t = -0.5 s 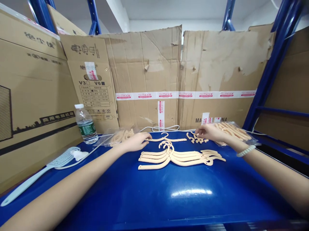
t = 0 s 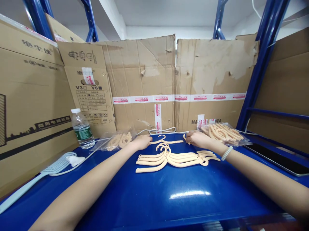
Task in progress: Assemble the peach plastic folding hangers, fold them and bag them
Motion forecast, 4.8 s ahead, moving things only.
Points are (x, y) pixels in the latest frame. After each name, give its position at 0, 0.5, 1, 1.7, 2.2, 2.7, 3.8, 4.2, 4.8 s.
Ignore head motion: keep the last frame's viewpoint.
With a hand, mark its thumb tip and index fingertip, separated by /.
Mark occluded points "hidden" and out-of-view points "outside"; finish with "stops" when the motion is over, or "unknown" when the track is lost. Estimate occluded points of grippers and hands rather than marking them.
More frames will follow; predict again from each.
peach plastic folding hanger: (162, 141) (163, 131) (159, 137) (163, 144) (167, 149) (168, 152) (169, 151) (169, 167) (168, 163)
peach hanger end piece: hidden (192, 131) (189, 141) (200, 140) (197, 144) (196, 143) (207, 136) (211, 164) (214, 169)
left hand: (149, 143)/(151, 142) (151, 136)/(152, 136) (147, 151)/(152, 148) (149, 154)/(151, 153) (150, 155)/(153, 155) (151, 157)/(154, 157) (151, 162)/(152, 162) (151, 178)/(151, 178) (151, 171)/(150, 174)
right hand: (190, 143)/(189, 146) (193, 129)/(191, 130) (202, 135)/(196, 137) (194, 149)/(195, 147) (192, 150)/(195, 151) (191, 151)/(194, 150) (206, 136)/(203, 135) (214, 163)/(210, 163) (212, 169)/(213, 166)

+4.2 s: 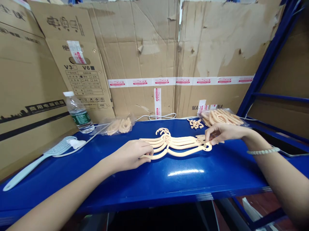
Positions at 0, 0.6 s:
left hand: (150, 158)/(150, 159) (150, 152)/(149, 155)
right hand: (212, 145)/(208, 145) (209, 151)/(210, 148)

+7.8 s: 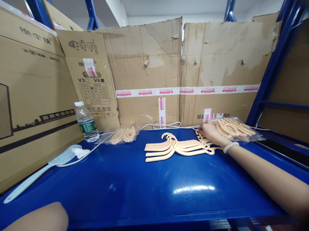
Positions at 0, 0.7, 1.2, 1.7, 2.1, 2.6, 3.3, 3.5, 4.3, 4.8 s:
peach plastic folding hanger: (173, 150) (173, 150) (173, 150) (173, 150) (173, 150) (173, 151) (171, 140) (171, 141) (185, 129) (186, 133)
peach hanger end piece: (214, 150) (214, 150) (214, 150) (214, 150) (214, 150) (214, 150) (214, 150) (207, 143) hidden hidden
peach hanger end piece: (198, 130) (182, 126) (172, 145) (170, 150) (167, 152) (150, 138) (144, 141) (142, 142) stops
stack of peach hangers: (172, 142) (172, 142) (172, 142) (172, 142) (172, 142) (172, 142) (170, 135) stops
right hand: (201, 129)/(202, 133) (185, 126)/(184, 128) (172, 142)/(174, 145) (171, 146)/(172, 151) (168, 151)/(169, 154) (173, 152)/(174, 141) (175, 144)/(176, 139) (180, 145)/(181, 146) (189, 135)/(189, 134) (189, 137)/(188, 136)

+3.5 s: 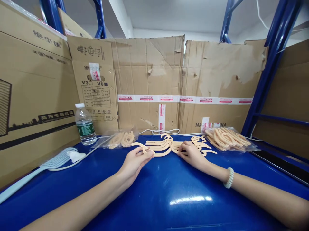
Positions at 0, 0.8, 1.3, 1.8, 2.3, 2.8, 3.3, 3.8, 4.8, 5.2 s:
peach plastic folding hanger: (171, 148) (186, 137) (187, 140) (181, 143) (187, 133) (176, 160) (174, 158) stops
peach hanger end piece: (208, 151) hidden hidden (216, 160) (218, 159) (219, 157) (217, 158) (215, 158) (210, 157) (210, 157)
peach hanger end piece: (143, 148) (144, 144) (143, 146) (135, 147) (144, 139) (137, 174) (136, 166) (132, 165) (136, 165) (136, 165)
left hand: (152, 152)/(150, 148) (153, 146)/(148, 149) (151, 149)/(147, 150) (146, 152)/(143, 150) (155, 152)/(155, 156) (173, 193)/(179, 183) (171, 188)/(174, 178) (171, 187)/(172, 178) (170, 188)/(175, 185) (170, 189)/(175, 186)
right hand: (180, 153)/(180, 154) (189, 142)/(189, 142) (190, 144)/(189, 144) (187, 151)/(183, 148) (188, 142)/(188, 141) (183, 163)/(184, 166) (180, 163)/(183, 163) (185, 160)/(186, 158) (208, 140)/(205, 141) (203, 141)/(201, 142)

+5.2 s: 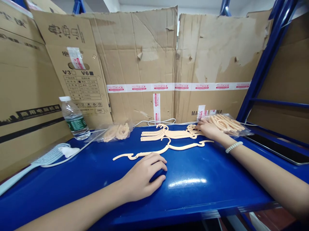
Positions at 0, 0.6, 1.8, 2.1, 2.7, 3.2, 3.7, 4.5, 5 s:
peach plastic folding hanger: (165, 135) (165, 135) (165, 135) (165, 135) (170, 129) (176, 130) (175, 134) (178, 140) (168, 141)
peach hanger end piece: hidden hidden (142, 143) (130, 136) (115, 130) (122, 140) (126, 142) (125, 144) (120, 141)
left hand: (163, 176)/(169, 174) (164, 177)/(169, 174) (151, 142)/(149, 150) (139, 131)/(137, 142) (128, 130)/(123, 136) (135, 144)/(134, 144) (137, 148)/(134, 149) (139, 150)/(132, 150) (135, 147)/(130, 146)
right hand: (198, 129)/(196, 130) (199, 127)/(197, 129) (173, 144)/(166, 139) (182, 137)/(179, 136) (182, 136)/(184, 134) (186, 141)/(185, 138) (185, 142)/(185, 140) (181, 145)/(181, 144) (179, 149)/(179, 147)

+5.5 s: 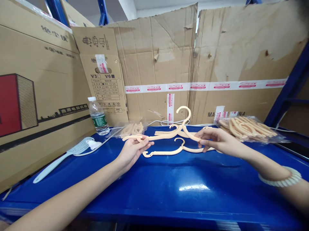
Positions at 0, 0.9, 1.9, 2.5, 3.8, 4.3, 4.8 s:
peach plastic folding hanger: (182, 127) (183, 147) (185, 147) (189, 145) stops
peach hanger end piece: (135, 137) (141, 153) hidden (154, 151) (151, 150) stops
left hand: (150, 139)/(147, 139) (161, 174)/(162, 177) (156, 154)/(157, 155) (153, 152)/(153, 154) (149, 150)/(152, 150) (148, 149)/(152, 151) (142, 150)/(153, 150)
right hand: (198, 142)/(194, 140) (207, 157)/(205, 159) (222, 156)/(218, 150) (225, 154)/(224, 149) (229, 152)/(223, 143) (226, 153)/(222, 147) (227, 153)/(222, 147)

